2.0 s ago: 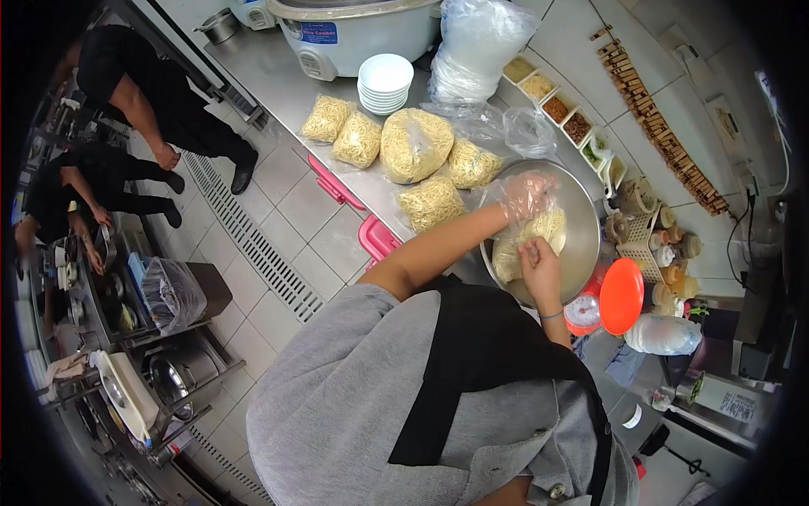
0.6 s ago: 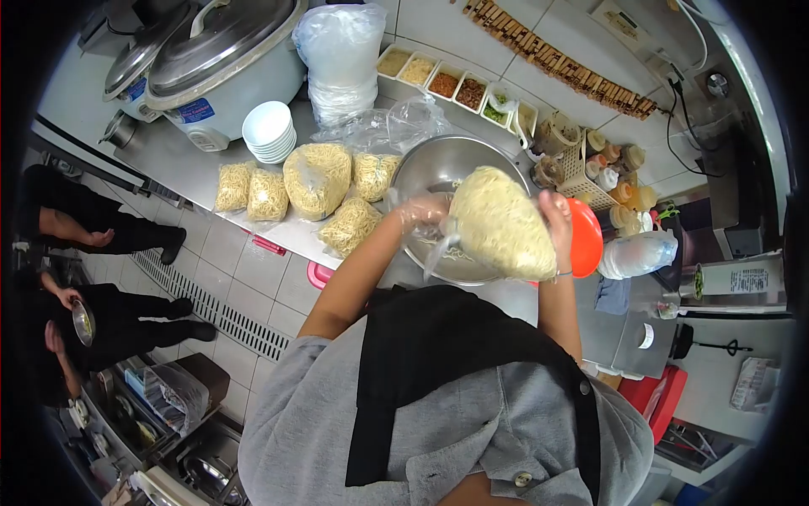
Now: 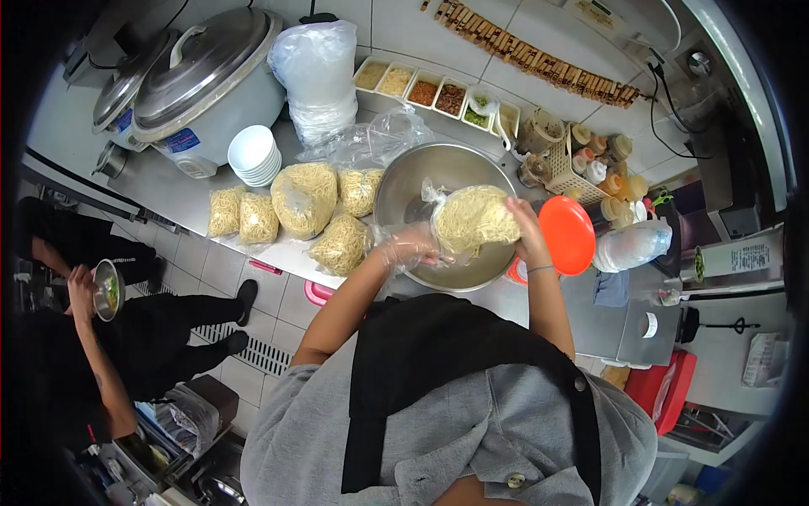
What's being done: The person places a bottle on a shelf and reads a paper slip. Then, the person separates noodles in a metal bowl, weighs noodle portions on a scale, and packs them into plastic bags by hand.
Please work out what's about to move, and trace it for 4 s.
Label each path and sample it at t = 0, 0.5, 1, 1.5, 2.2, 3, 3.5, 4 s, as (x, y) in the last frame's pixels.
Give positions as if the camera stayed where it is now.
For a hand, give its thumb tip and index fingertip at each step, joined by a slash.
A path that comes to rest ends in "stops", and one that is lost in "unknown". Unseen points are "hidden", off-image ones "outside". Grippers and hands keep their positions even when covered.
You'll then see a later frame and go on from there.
large clump of yellow noodles: (475, 219) (461, 221) (434, 179) (438, 180) (443, 197) (444, 216) (448, 238) (446, 243)
large clear plastic noodle bag: (468, 218) (472, 202) (389, 145) (384, 132) stops
left hand: (445, 257)/(451, 236) (487, 214)/(449, 141) (368, 139)/(359, 132) (413, 182)/(393, 164) (429, 188)/(430, 185) (443, 200)/(432, 176) (452, 245)/(453, 182) (448, 214)/(430, 174)
right hand: (508, 195)/(504, 197) (485, 183)/(498, 175) (432, 203)/(466, 159) (429, 222)/(460, 174) (429, 218)/(475, 171) (446, 228)/(461, 196) (446, 249)/(452, 190) (440, 221)/(453, 197)

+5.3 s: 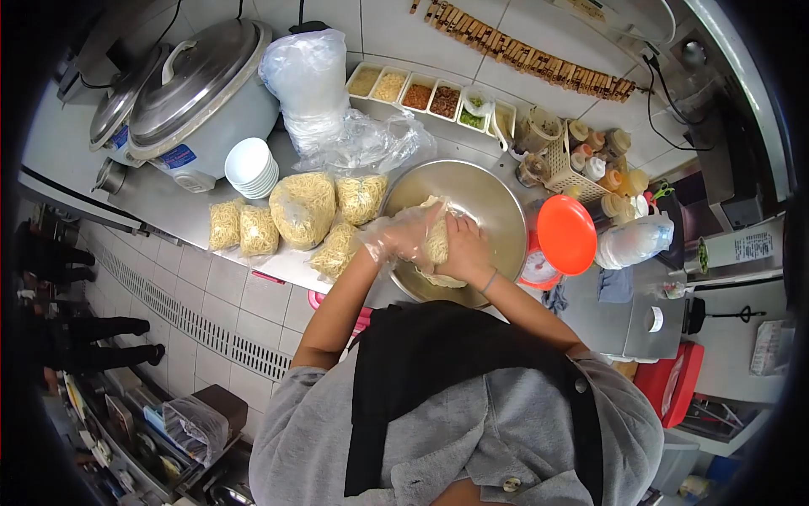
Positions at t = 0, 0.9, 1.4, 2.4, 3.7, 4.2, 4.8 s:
large clump of yellow noodles: (437, 242) (443, 238) (456, 225) (445, 247) (452, 235) (465, 228) (449, 232)
left hand: (432, 263)/(446, 197) (450, 216)/(426, 176) (463, 233)/(449, 171) (438, 258)/(443, 188) (437, 258)/(431, 192) (467, 221)/(451, 174) (443, 247)/(438, 186)
right hand: (434, 264)/(451, 210) (444, 242)/(476, 189) (464, 238)/(471, 195) (448, 251)/(447, 205) (452, 254)/(486, 205) (488, 224)/(491, 197) (453, 246)/(452, 206)

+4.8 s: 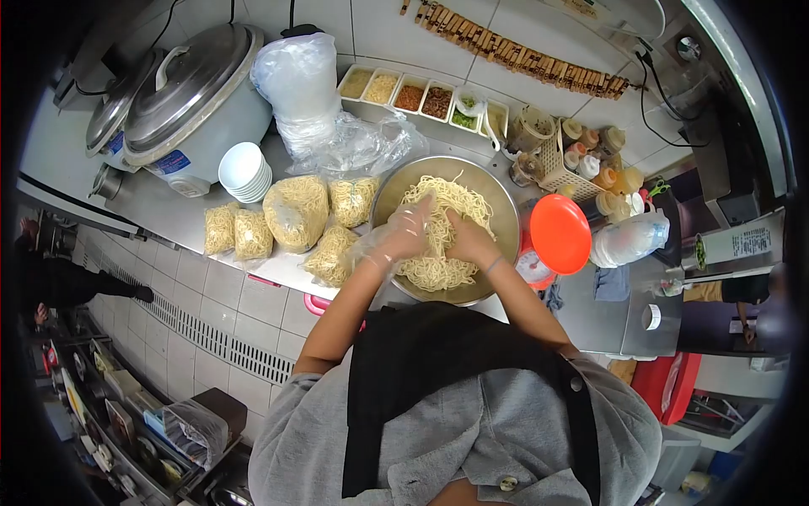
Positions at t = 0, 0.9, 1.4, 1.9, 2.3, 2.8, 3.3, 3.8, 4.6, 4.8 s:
large clump of yellow noodles: (441, 233) (446, 237) (445, 232) (445, 235) (462, 231) (462, 230) (470, 227) (450, 235) (459, 218) (449, 233)
left hand: (435, 248)/(429, 187) (443, 227)/(440, 172) (429, 247)/(425, 181) (439, 240)/(434, 191) (460, 232)/(456, 172) (458, 243)/(454, 175) (455, 250)/(446, 179) (424, 203)/(401, 175) (453, 204)/(447, 188) (425, 204)/(417, 197)
right hand: (446, 247)/(445, 208) (487, 232)/(485, 215) (444, 237)/(453, 222) (454, 224)/(466, 208) (481, 227)/(493, 186) (473, 213)/(483, 183) (513, 217)/(500, 173) (472, 238)/(485, 207) (475, 238)/(470, 219) (482, 232)/(483, 224)

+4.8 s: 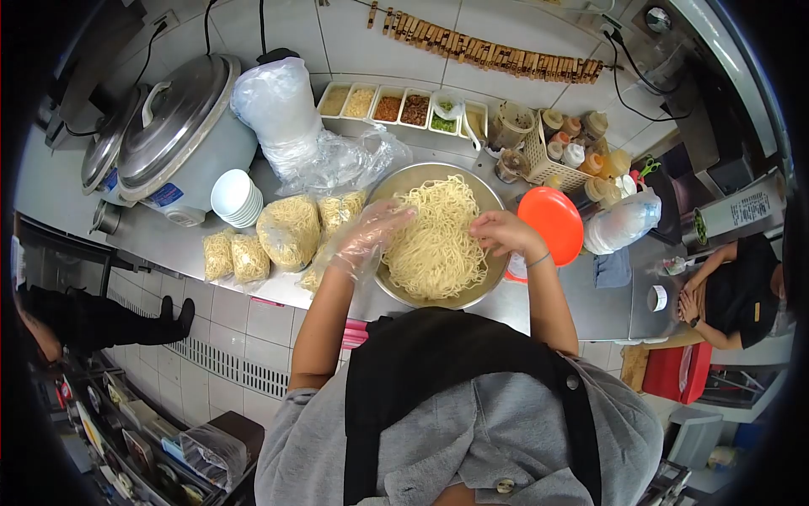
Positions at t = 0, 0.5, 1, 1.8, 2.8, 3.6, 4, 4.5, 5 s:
large clump of yellow noodles: (436, 238) (435, 237) (439, 236) (444, 210) (458, 203) (435, 237) (442, 224) (435, 241) (438, 235)
left hand: (407, 212)/(401, 206) (441, 227)/(424, 195) (410, 237)/(405, 210) (435, 201)/(435, 156) (458, 203)/(438, 149) (420, 215)/(401, 197) (434, 211)/(421, 168) (412, 219)/(408, 194) (432, 205)/(419, 199)
right hand: (467, 233)/(470, 225) (442, 237)/(446, 214) (489, 225)/(491, 218) (474, 204)/(473, 169) (474, 206)/(483, 153) (442, 248)/(455, 221) (467, 216)/(473, 182) (467, 224)/(473, 202) (442, 226)/(455, 198)

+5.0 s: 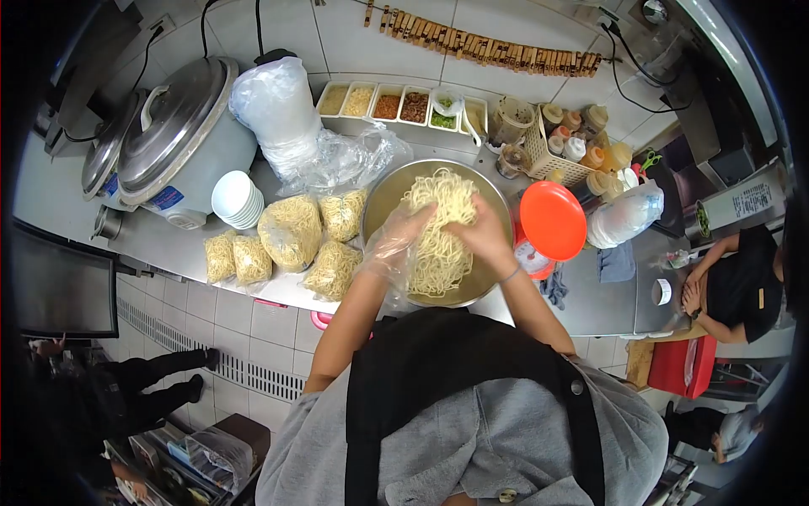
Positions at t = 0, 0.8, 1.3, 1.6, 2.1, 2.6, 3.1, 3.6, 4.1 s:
large clump of yellow noodles: (440, 231) (437, 228) (445, 215) (450, 243) (440, 245) stops
small clear plastic bag: hidden hidden hidden hidden hidden (661, 203) (540, 198) (445, 187) (432, 198)
left hand: (433, 201)/(420, 196) (431, 231)/(400, 213) (429, 211)/(425, 202) (426, 227)/(411, 203) (476, 237)/(459, 183) (454, 274)/(439, 210) (505, 240)/(529, 184) (417, 195)/(417, 177) (392, 218)/(404, 198)
right hand: (444, 222)/(456, 194) (459, 217)/(473, 221) (457, 201)/(472, 180) (473, 231)/(473, 215) (548, 224)/(552, 217) (675, 191)/(688, 188) (602, 135)/(586, 138) (475, 185)/(479, 154) (460, 192)/(460, 179)

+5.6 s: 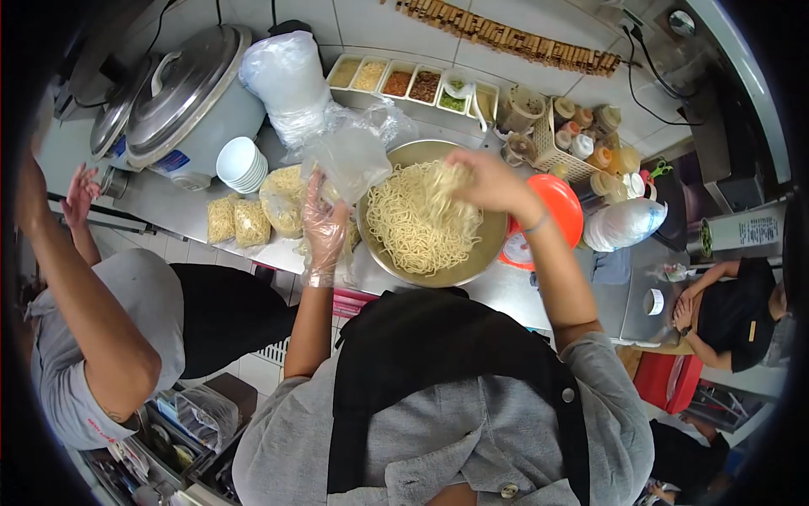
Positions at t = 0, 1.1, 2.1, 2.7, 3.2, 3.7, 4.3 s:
small clear plastic bag: (348, 162) (455, 180) (454, 189) (473, 169) (461, 199) (439, 185) (432, 177)
handful of yellow noodles: (445, 186) (456, 186) (503, 114) (472, 192) hidden hidden (439, 176)
left hand: (344, 197)/(319, 166) (457, 231)/(479, 191) (537, 38)/outside (469, 132)/(460, 73) (456, 199)/(486, 168) (440, 184)/(441, 142) (419, 171)/(426, 135)
right hand: (450, 195)/(446, 163) (473, 177)/(467, 174) (436, 191)/(452, 136) (513, 172)/(472, 157) (465, 179)/(455, 164) (441, 180)/(429, 180) (452, 186)/(460, 171)

